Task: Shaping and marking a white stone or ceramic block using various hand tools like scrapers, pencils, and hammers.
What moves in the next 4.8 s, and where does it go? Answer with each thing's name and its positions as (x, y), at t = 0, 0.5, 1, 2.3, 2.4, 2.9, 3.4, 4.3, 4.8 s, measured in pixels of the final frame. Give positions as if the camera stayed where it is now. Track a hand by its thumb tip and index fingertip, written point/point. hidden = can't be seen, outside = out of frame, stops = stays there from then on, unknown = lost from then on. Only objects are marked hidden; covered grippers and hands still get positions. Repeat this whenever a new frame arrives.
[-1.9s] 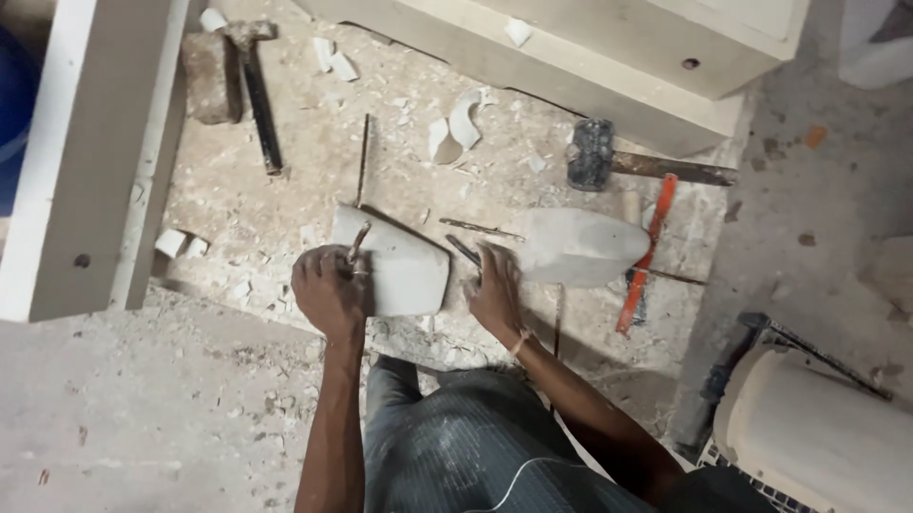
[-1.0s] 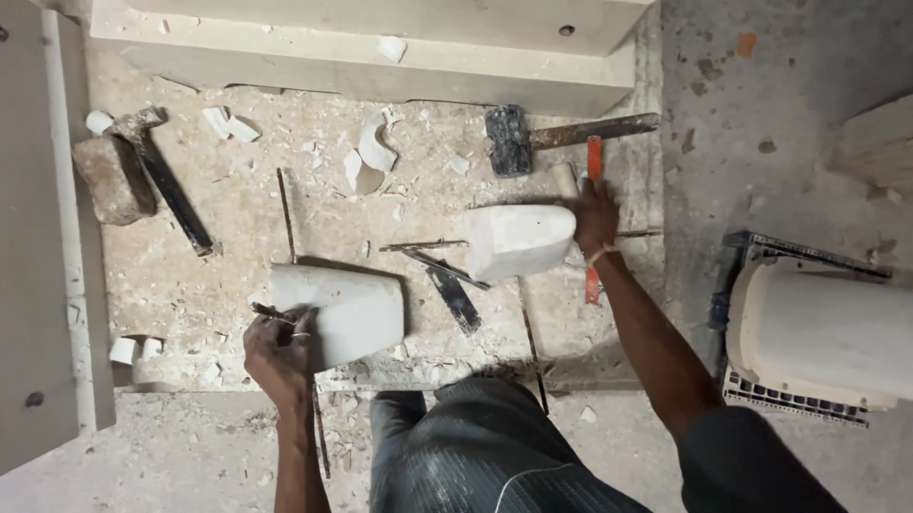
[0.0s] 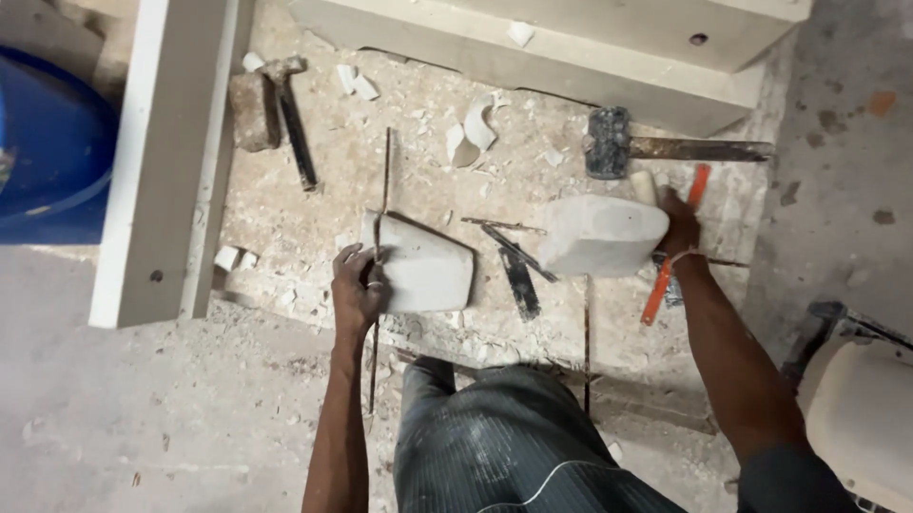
white tapered block with metal rods: (418, 266) (418, 259) (419, 262) (402, 261) stops
wide chisel with pale handle: (656, 228) (678, 244) (746, 153) (398, 272) (382, 277) (379, 280) (379, 279) (406, 270) (382, 278)
left hand: (372, 272)/(378, 250) (364, 258)/(370, 243) (370, 264)/(381, 247) (352, 265)/(346, 242) (350, 264)/(348, 242) (350, 268)/(353, 244) (350, 263)/(351, 244) (347, 269)/(346, 250) (352, 272)/(349, 250)
right hand: (650, 195)/(650, 195) (667, 198)/(696, 196) (720, 144)/(746, 129) (382, 321)/(411, 279) (384, 323)/(414, 279) (395, 333)/(418, 283) (384, 333)/(404, 285) (389, 317)/(407, 280) (385, 320)/(408, 279)

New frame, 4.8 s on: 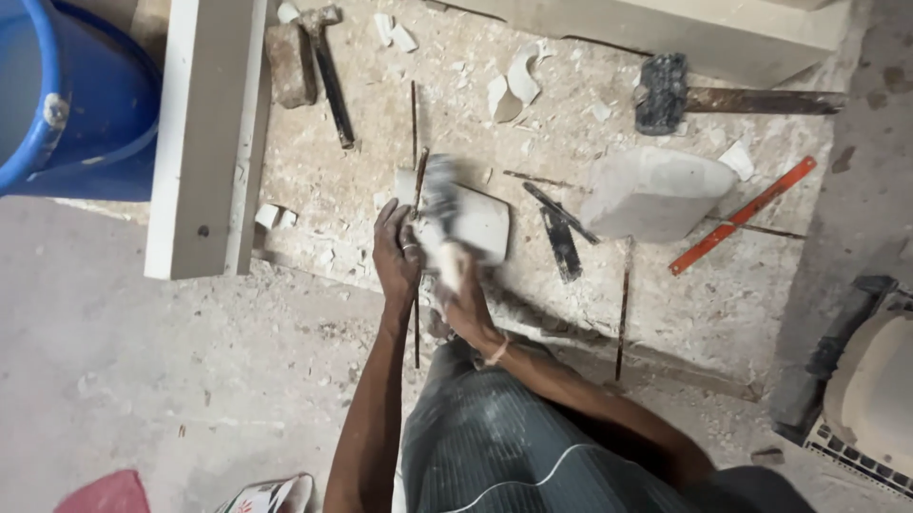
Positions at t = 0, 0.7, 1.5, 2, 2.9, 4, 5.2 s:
white tapered block with metal rods: (451, 219) (444, 224) (443, 223) (438, 222) (441, 203) (436, 203) (453, 227)
wide chisel with pale handle: (447, 235) (460, 231) (490, 222) (571, 133) (438, 146) (443, 157) (567, 114)
left hand: (403, 235)/(401, 213) (400, 225)/(402, 209) (412, 226)/(397, 222) (401, 230)/(391, 213) (393, 208)/(394, 200) (390, 211)/(393, 202) (415, 229)/(393, 207)
right hand: (437, 284)/(459, 242) (452, 287)/(471, 245) (515, 270)/(518, 229) (604, 92)/(588, 90) (428, 97)/(419, 109) (429, 119)/(432, 121) (537, 127)/(530, 95)

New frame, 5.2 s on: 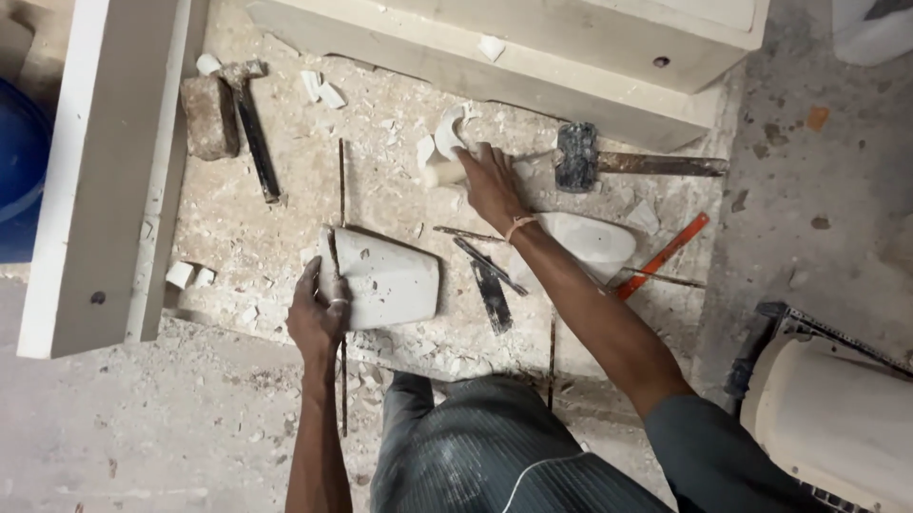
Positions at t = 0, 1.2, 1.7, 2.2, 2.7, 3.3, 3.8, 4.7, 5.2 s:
white tapered block with metal rods: (379, 279) (364, 270) (363, 269) (358, 268) (353, 264) (354, 265) (353, 267) (357, 233) (358, 234)
wide chisel with pale handle: (492, 167) (434, 149) stops
narrow dark metal blade: (489, 265) (469, 258) (358, 250) (360, 249) (355, 262) (354, 289) (351, 280) hidden hidden
left hand: (339, 283)/(314, 259) (302, 275)/(302, 264) (303, 274)/(304, 264) (300, 276)/(302, 264) (298, 265)/(298, 254) (296, 269)/(298, 251) (306, 274)/(309, 254) (357, 236)/(359, 209) unknown
right hand: (462, 182)/(454, 152) (461, 260)/(465, 224) (356, 255)/(345, 242) (356, 255)/(331, 242) (342, 259)/(334, 252) (340, 289)/(328, 276) (337, 284)/(329, 266) (363, 267)/(374, 249) (460, 267)/(469, 254)

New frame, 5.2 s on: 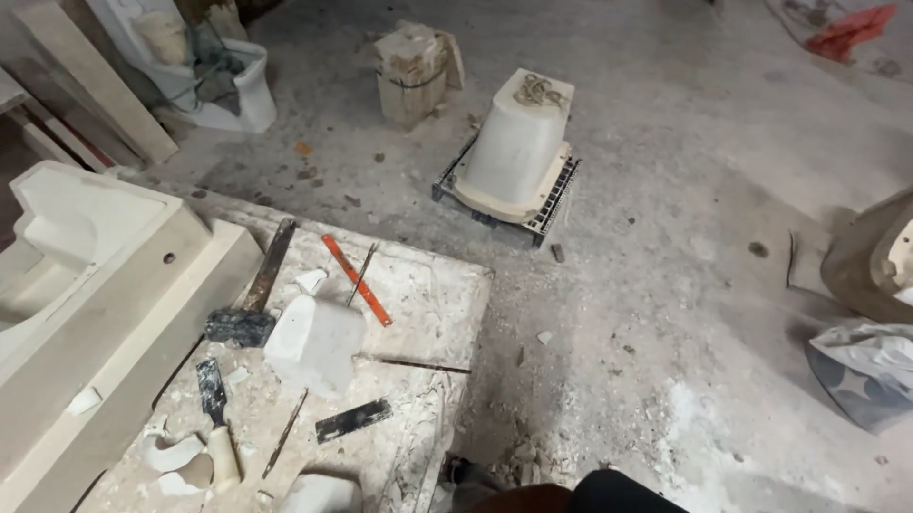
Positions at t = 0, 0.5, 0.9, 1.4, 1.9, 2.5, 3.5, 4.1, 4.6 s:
right hand: (360, 425)/(350, 415) (362, 430)/(354, 429) outside outside outside outside outside outside outside

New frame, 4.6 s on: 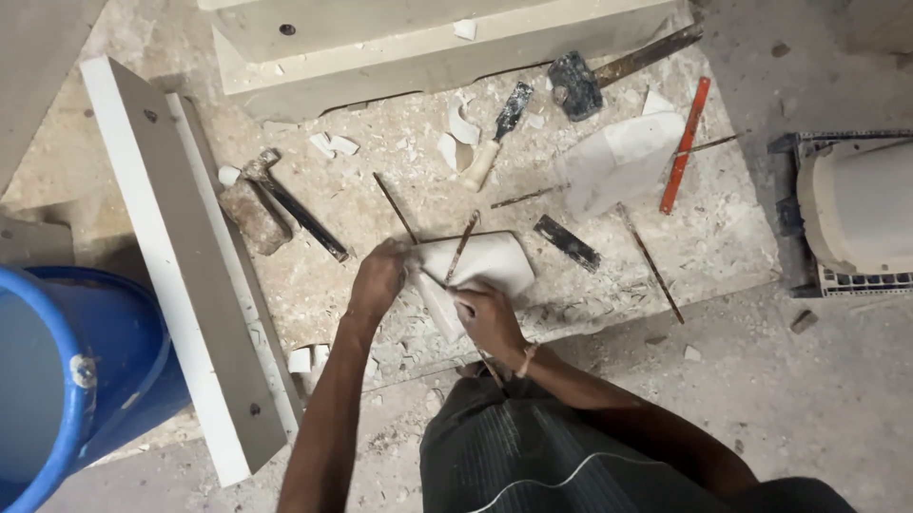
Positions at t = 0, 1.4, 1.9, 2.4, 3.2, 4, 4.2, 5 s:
narrow dark metal blade: (437, 279) (431, 283) (477, 296) (448, 284) (447, 282) (464, 319) (462, 333) (540, 272)
left hand: (404, 263)/(418, 259) (396, 282)/(405, 278) (454, 331)/(453, 311) (452, 306)/(423, 293) (441, 303)/(418, 290) (423, 317)/(411, 299) (429, 317)/(412, 297) (488, 384)/(467, 371)
right hand: (460, 303)/(451, 289) (463, 298)/(457, 290) (501, 305)/(497, 302) (435, 281)/(439, 275) (444, 277)/(447, 277) (459, 302)/(462, 304) (458, 316)/(463, 312) (520, 271)/(519, 267)

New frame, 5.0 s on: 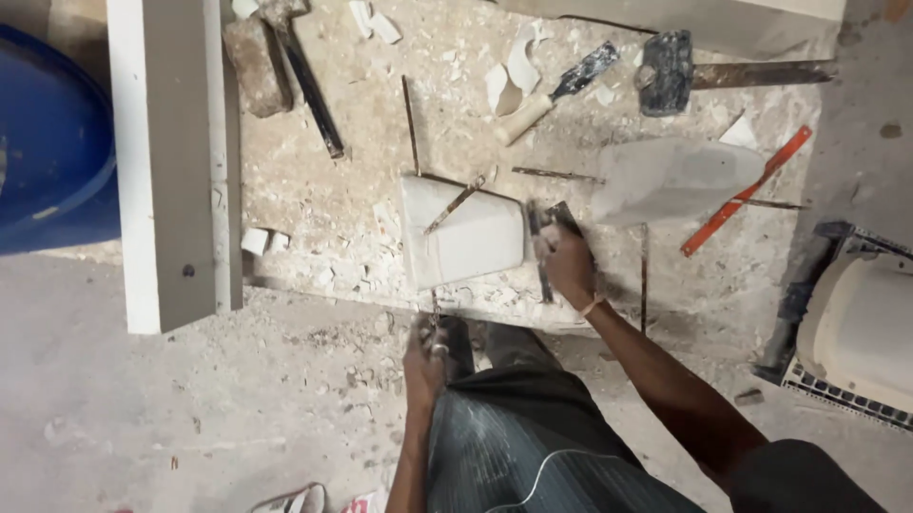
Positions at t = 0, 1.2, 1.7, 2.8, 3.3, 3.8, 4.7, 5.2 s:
narrow dark metal blade: (539, 252) (542, 209) (535, 223) (532, 207) (532, 214) (536, 203) (529, 211) (518, 220)
left hand: (437, 338)/(423, 316) (452, 361)/(446, 335) (452, 362)/(445, 335) (450, 355)/(442, 331) stops
right hand: (519, 242)/(521, 238) (543, 210)/(546, 198) (535, 228)/(533, 213) (533, 217)/(524, 195) (542, 220)/(531, 210) (536, 214)/(523, 204) (537, 216)/(531, 205) (532, 228)/(510, 222)

